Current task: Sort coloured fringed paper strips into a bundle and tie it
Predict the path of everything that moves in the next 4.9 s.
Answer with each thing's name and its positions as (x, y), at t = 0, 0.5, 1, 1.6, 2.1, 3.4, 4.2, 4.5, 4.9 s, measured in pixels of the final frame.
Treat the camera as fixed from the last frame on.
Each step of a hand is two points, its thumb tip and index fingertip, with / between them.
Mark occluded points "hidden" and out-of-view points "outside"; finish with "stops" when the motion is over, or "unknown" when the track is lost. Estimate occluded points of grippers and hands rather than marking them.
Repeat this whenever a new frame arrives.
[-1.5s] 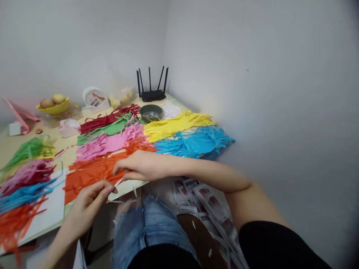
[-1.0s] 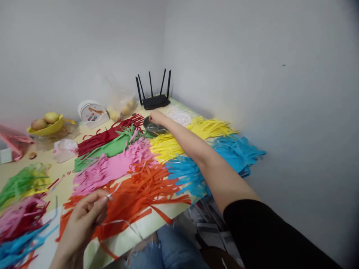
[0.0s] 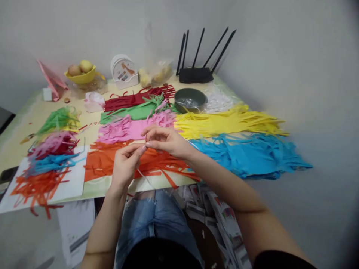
thin white ribbon: (141, 172) (119, 189) (117, 192) (125, 191) (137, 211) (114, 239) (116, 213) (119, 212) (125, 202)
thin metal threading needle: (146, 139) (130, 174) (127, 178) (133, 179) (134, 181) (119, 220) (99, 179) (105, 178) (110, 177)
orange paper tassel: (38, 187) (38, 187) (38, 187) (38, 187) (38, 187) (34, 194) (98, 185) (106, 188) (106, 191)
left hand: (148, 147)/(147, 149) (129, 185)/(127, 191) (126, 187)/(125, 192) (132, 187)/(132, 192) (133, 194)/(133, 199) (75, 189)/(74, 190) (95, 177)/(92, 171) (104, 179)/(103, 173) (110, 181)/(110, 176)
right hand: (144, 148)/(147, 147) (132, 168)/(134, 170) (132, 174)/(133, 174) (134, 175)/(135, 175) (135, 176)/(137, 177) (122, 222)/(122, 225) (104, 183)/(103, 182) (108, 182)/(108, 183) (111, 179)/(112, 177)

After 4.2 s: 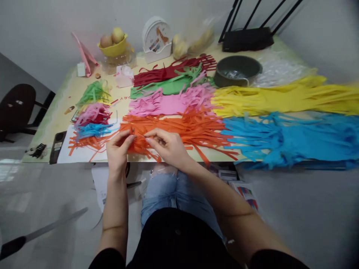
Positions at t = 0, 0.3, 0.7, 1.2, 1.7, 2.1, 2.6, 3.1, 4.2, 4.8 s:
thin white ribbon: (157, 166) (159, 165) (164, 159) (158, 141) (162, 140) (163, 141) (163, 141) (162, 141) (168, 147) (162, 135)
thin metal threading needle: (141, 136) (147, 136) (150, 136) (178, 101) (169, 106) (165, 110) (162, 114) (158, 114) (153, 120) (172, 97)
orange paper tassel: (136, 145) (149, 146) (154, 144) (144, 142) (148, 141) stops
blue paper tassel: (91, 131) (91, 131) (91, 131) (91, 131) (100, 128) (64, 110) (92, 125) (68, 118) (143, 124) (143, 131)
left hand: (135, 136)/(131, 131) (144, 138)/(141, 134) (149, 141)/(149, 136) (145, 139)/(147, 139) (101, 133)/(100, 135) (49, 102)/(53, 102) (92, 115)/(82, 114) (39, 94)/(34, 90) (145, 122)/(147, 120) (142, 127)/(144, 127)
right hand: (146, 139)/(144, 139) (150, 139)/(148, 141) (152, 138)/(152, 137) (173, 108)/(174, 112) (169, 112)/(170, 114) (166, 115)/(167, 117) (163, 117)/(163, 119) (158, 116)/(159, 119) (152, 120)/(155, 124) (168, 101)/(170, 104)

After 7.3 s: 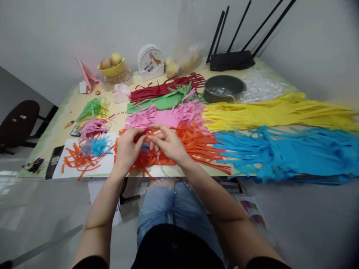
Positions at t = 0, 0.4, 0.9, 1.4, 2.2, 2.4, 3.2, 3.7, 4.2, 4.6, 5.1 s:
thin white ribbon: (159, 161) (159, 162) (158, 160) (156, 156) (157, 165) (157, 165) (159, 163) (159, 159) (157, 154) (157, 155) (157, 159)
thin metal threading needle: (147, 134) (153, 130) (160, 123) (159, 123) (143, 134) (142, 134) (147, 132) (150, 131) (163, 121) (161, 122) (157, 124)
dark red paper tassel: (140, 137) (137, 138) (136, 146) (137, 152) stops
pink paper tassel: (93, 127) (93, 127) (93, 127) (96, 128) (134, 146) (134, 145) (139, 137) (134, 143) (129, 140) stops
yellow paper tassel: (102, 114) (102, 114) (102, 114) (102, 114) (102, 114) (102, 114) (102, 114) (94, 114) (88, 113) (83, 113) (94, 113)
left hand: (145, 135)/(145, 133) (146, 137)/(143, 134) (149, 145)/(146, 145) (101, 121)/(97, 119) (143, 136)/(139, 132) (143, 135)/(139, 131) (143, 136)/(141, 136) (146, 142)/(147, 144) unknown
right hand: (146, 136)/(146, 129) (146, 138)/(145, 131) (156, 126)/(160, 128) (157, 127)/(160, 128) (144, 135)/(146, 138) (145, 135)/(148, 138) (145, 135)/(146, 128) (150, 131)/(154, 133) (162, 124)/(164, 126) (160, 125)/(162, 127) (156, 128)/(158, 129)

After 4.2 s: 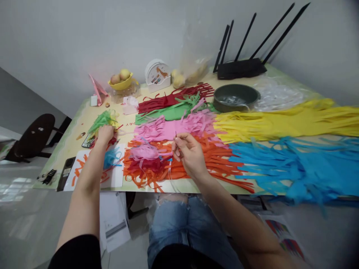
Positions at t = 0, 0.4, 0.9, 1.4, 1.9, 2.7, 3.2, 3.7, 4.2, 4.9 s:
thin white ribbon: (170, 169) (170, 171) (170, 175) (170, 179) (172, 178) (173, 177) (168, 171) (172, 174) (172, 174) (175, 179)
thin metal threading needle: (176, 134) (174, 135) (170, 138) (158, 141) (158, 146) (175, 135) (186, 128) (189, 132) (164, 141) (163, 145)
yellow paper tassel: (99, 126) (96, 125) (106, 126) (157, 159) (161, 171) (161, 164) (148, 155) (154, 163) stops
green paper tassel: (102, 120) (102, 120) (102, 120) (102, 120) (102, 120) (102, 120) (102, 120) (111, 131) (133, 141) (159, 163)
right hand: (175, 138)/(176, 139) (173, 139)/(174, 140) (169, 142)/(170, 143) (161, 144)/(160, 144) (161, 149)/(160, 150) (161, 154)/(159, 150) (187, 133)/(190, 132) (191, 134)/(192, 132) (167, 144)/(166, 144) (164, 149)/(163, 151)

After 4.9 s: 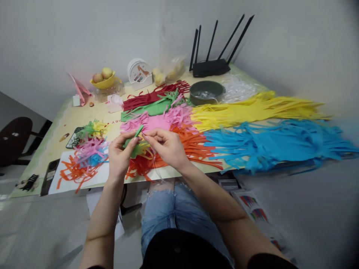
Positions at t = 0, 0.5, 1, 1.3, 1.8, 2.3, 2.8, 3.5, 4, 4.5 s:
thin white ribbon: (155, 163) (154, 163) (152, 166) (155, 173) (155, 178) (155, 179) (158, 176) stops
thin metal threading needle: (143, 134) (152, 129) (160, 123) (166, 119) (162, 120) (138, 138) (136, 143) (136, 143) (137, 143) hidden
green paper tassel: (135, 144) (130, 143) (129, 150) (141, 163) stops
orange paper tassel: (76, 172) (76, 172) (76, 172) (72, 173) (72, 172) (88, 153) (122, 150) (123, 151) (124, 150) (129, 151)
left hand: (138, 139)/(136, 134) (138, 142)/(138, 138) (140, 160)/(143, 156) (92, 167)/(94, 169) (68, 162)/(67, 159) (97, 148)/(95, 145) (129, 146)/(131, 140) (128, 146)/(130, 141) (129, 146)/(131, 142) (132, 148)/(134, 145)
right hand: (143, 137)/(144, 141) (142, 139)/(140, 131) (160, 126)/(164, 127) (163, 126)/(167, 126) (159, 126)/(163, 126) (141, 141)/(140, 142) (139, 147)/(138, 148) (139, 147)/(140, 151) (138, 146)/(140, 148) (139, 144)/(137, 135)

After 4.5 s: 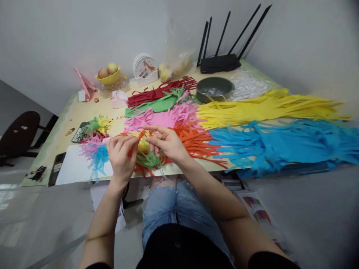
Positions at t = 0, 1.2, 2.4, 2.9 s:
thin metal threading needle: hidden (154, 123) (141, 134) (141, 134)
orange paper tassel: (134, 145) (145, 162) stops
blue paper tassel: (100, 158) (103, 156) (134, 150) (135, 150)
left hand: (137, 142)/(139, 139) (105, 142)/(105, 142) (134, 138)/(132, 133) (135, 137)/(133, 133)
right hand: (144, 139)/(141, 130) (153, 128)/(154, 129) (143, 138)/(143, 141) (142, 138)/(142, 142)

